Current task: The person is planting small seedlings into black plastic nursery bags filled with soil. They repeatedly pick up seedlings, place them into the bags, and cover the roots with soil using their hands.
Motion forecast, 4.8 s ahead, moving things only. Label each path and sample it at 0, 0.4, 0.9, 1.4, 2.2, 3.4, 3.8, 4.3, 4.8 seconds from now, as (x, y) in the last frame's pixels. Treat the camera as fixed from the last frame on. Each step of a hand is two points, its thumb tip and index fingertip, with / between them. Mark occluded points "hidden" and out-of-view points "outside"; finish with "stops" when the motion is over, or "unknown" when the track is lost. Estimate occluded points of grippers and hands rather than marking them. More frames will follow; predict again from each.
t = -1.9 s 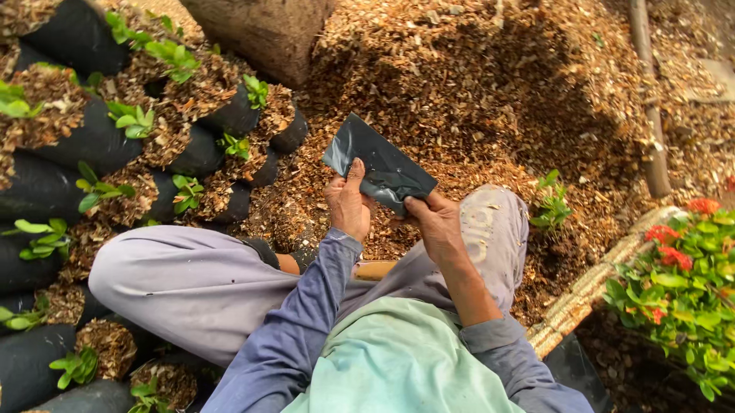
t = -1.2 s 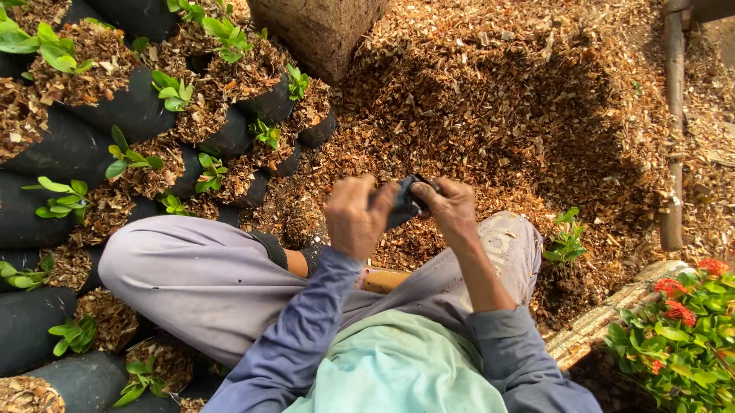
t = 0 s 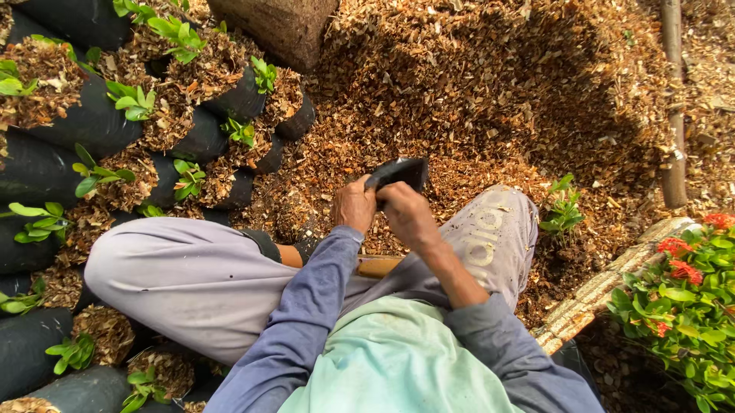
black plastic nursery bag: (400, 176) (415, 166) (417, 154) (427, 172) (407, 180) (339, 170) (369, 186) stops
left hand: (376, 184)/(375, 185) (380, 208)/(372, 174) (387, 212)/(383, 195) (397, 203)/(378, 178) (372, 154)/(372, 135) (302, 168)/(291, 154) (343, 179)/(326, 162) (350, 172)/(345, 176) (352, 171)/(351, 179)
right hand: (385, 204)/(379, 198) (416, 156)/(421, 148) (400, 159)/(402, 149) (396, 157)/(397, 148) (401, 165)/(393, 152) (312, 205)/(294, 185) (422, 128)/(417, 101) (454, 147)/(462, 117) (403, 168)/(391, 154)

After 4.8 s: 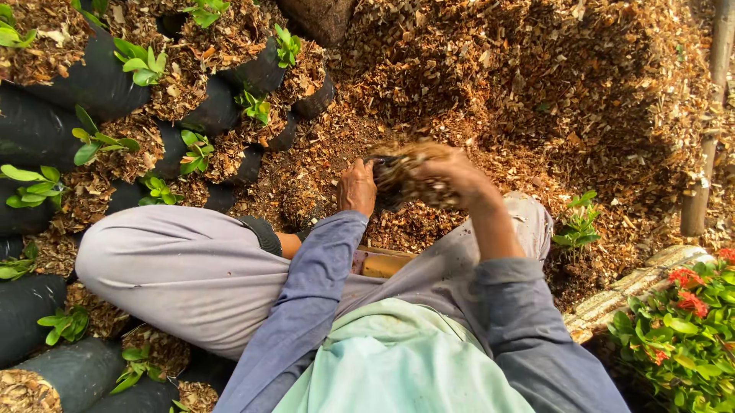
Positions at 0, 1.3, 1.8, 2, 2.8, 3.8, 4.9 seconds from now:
black plastic nursery bag: (388, 184) (385, 165) (385, 177) (384, 162) (384, 169) stops
left hand: (369, 165)/(366, 173) (369, 184)/(343, 163) (358, 166)/(359, 176) (356, 168)/(358, 179) (367, 166)/(356, 167) (362, 154)/(362, 158) (373, 179)/(356, 183)
right hand: (426, 172)/(414, 154) (432, 182)/(429, 152) (391, 168)/(399, 136) (375, 182)/(371, 170) (431, 205)/(415, 182) (460, 151)/(482, 134) (419, 186)/(414, 187)

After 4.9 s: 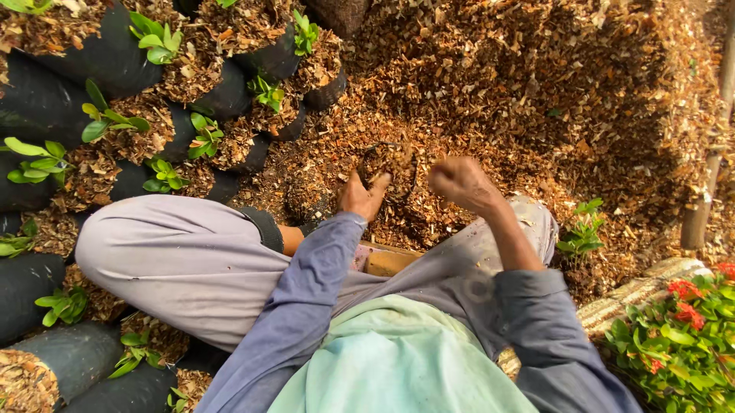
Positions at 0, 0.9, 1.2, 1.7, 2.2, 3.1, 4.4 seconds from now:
black plastic nursery bag: (388, 172) (395, 174) (391, 174) (397, 178) (400, 183) (404, 181) (404, 169)
left hand: (379, 177)/(361, 180) (363, 173)/(370, 154) (377, 183)/(370, 183) (379, 181)/(374, 188) (373, 192)/(368, 164) (373, 176)/(363, 142) (377, 173)/(370, 140)
right hand: (426, 186)/(421, 187) (453, 141)/(450, 132) (414, 162)/(412, 148) (421, 182)/(415, 175) (389, 192)/(385, 185) (395, 175)/(397, 174) (397, 169)/(400, 172)

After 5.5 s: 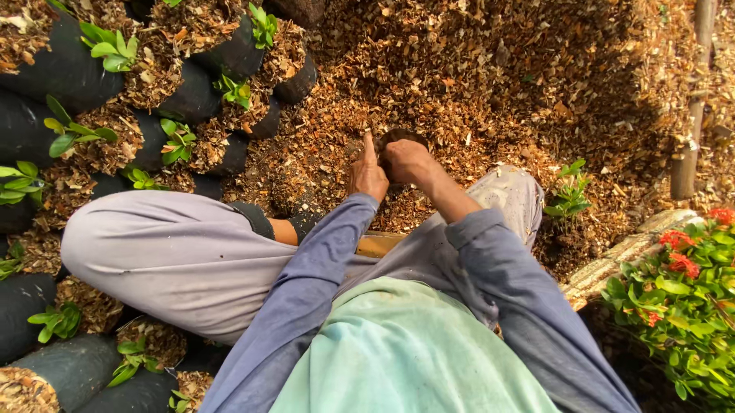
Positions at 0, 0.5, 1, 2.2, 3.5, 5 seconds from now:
black plastic nursery bag: (401, 154) (402, 161) (396, 166) (384, 187) (398, 176) (398, 176)
small green seedling: (567, 192) (567, 192) (567, 192) (567, 192) (570, 204) (413, 139)
left hand: (369, 169)/(355, 132) (365, 164)/(351, 126) (368, 165)/(351, 139) (368, 165)/(359, 169) (503, 230)/(505, 205) (438, 185)/(445, 176)
right hand: (393, 168)/(395, 164) (388, 180)/(390, 177) (433, 110)/(441, 100) (427, 188)/(420, 173) (550, 249)/(543, 228) (509, 212)/(512, 205)

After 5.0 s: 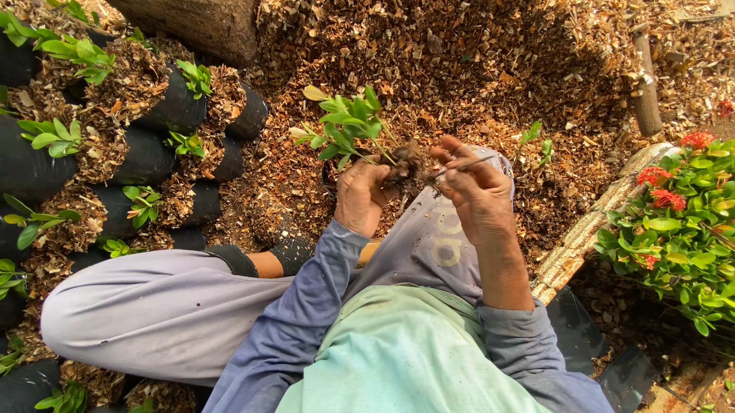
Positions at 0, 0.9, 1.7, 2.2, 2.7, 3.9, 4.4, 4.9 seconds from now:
small green seedling: (354, 132) (366, 139) (390, 123) (394, 137) (394, 140) (362, 125) (367, 123) (341, 114)
clump of green seedlings: hidden (435, 128) (410, 114) (435, 126) (428, 129) (531, 178) stops
left hand: (383, 170)/(388, 160) (393, 176)/(401, 161) (404, 169)/(397, 151) (403, 176)/(402, 161) (403, 177)/(404, 165) (379, 161)/(386, 150) (380, 161)/(385, 150) (356, 149)/(361, 139)
right hand: (451, 178)/(451, 170) (423, 182)/(420, 160) (413, 177)/(412, 159) (411, 175)/(410, 163) (414, 178)/(411, 165) (541, 199)/(540, 205) (388, 176)/(388, 159) (364, 181)/(366, 156)

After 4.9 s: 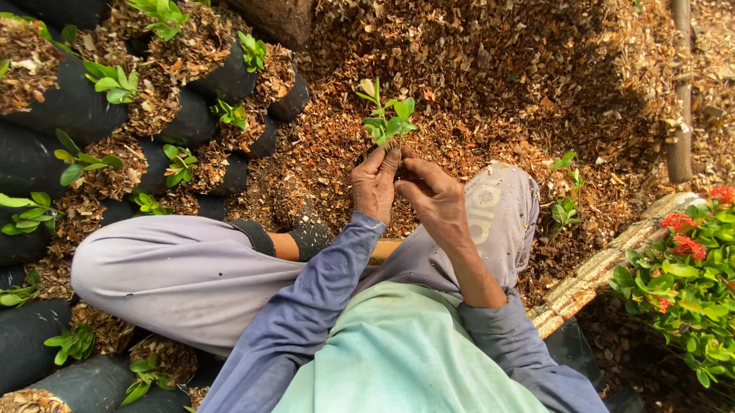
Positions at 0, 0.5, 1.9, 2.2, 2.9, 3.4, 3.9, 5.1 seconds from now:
small green seedling: (387, 118) (385, 120) (376, 115) (353, 109) (308, 126) (333, 135) (347, 142) (308, 138)
left hand: (398, 154)/(404, 145) (401, 163)/(404, 149) (386, 158)/(390, 143) (377, 149)/(379, 138) (339, 143)/(338, 138) (354, 149)/(354, 144) (365, 153)/(361, 142) (336, 147)/(328, 138)
right hand: (401, 186)/(407, 162) (403, 170)/(405, 156) (402, 165)/(399, 154) (387, 164)/(384, 149) (413, 198)/(419, 202) (401, 192)/(387, 171) (385, 199)/(376, 177) (399, 171)/(387, 151)

